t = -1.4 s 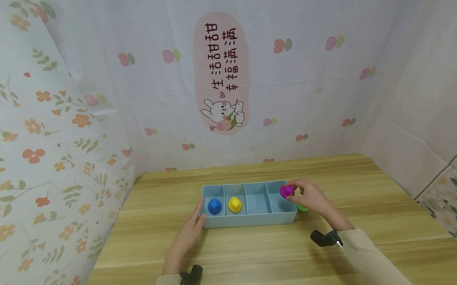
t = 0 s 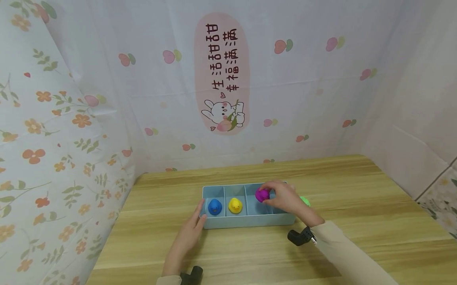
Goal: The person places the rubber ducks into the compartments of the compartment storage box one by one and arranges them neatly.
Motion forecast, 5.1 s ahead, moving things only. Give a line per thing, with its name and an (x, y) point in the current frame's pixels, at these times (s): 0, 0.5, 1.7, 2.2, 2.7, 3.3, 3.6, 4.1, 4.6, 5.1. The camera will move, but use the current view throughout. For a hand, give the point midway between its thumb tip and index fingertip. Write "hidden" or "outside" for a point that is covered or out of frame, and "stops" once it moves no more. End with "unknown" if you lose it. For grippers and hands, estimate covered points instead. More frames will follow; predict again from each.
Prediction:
purple rubber duck: (263, 196) (257, 199) (255, 204) stops
right hand: (264, 198) (258, 203) (257, 207) (257, 207) (259, 202) (267, 197) (275, 196) (290, 196) (302, 197) (304, 201)

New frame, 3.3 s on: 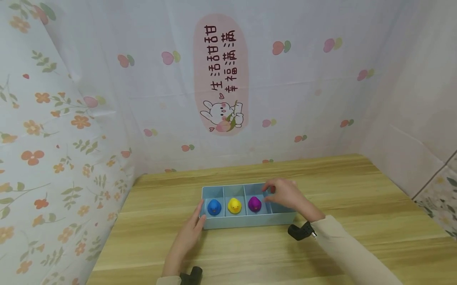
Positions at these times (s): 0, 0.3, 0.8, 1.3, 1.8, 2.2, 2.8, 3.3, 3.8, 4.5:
green rubber duck: (302, 204) (302, 204) (302, 204) (302, 204) (302, 204) (303, 204) (304, 202) (305, 196) (303, 191) (292, 189)
right hand: (266, 197) (274, 196) (289, 195) (300, 197) (303, 201) (303, 205) (304, 204) (305, 198) (304, 192) (294, 190)

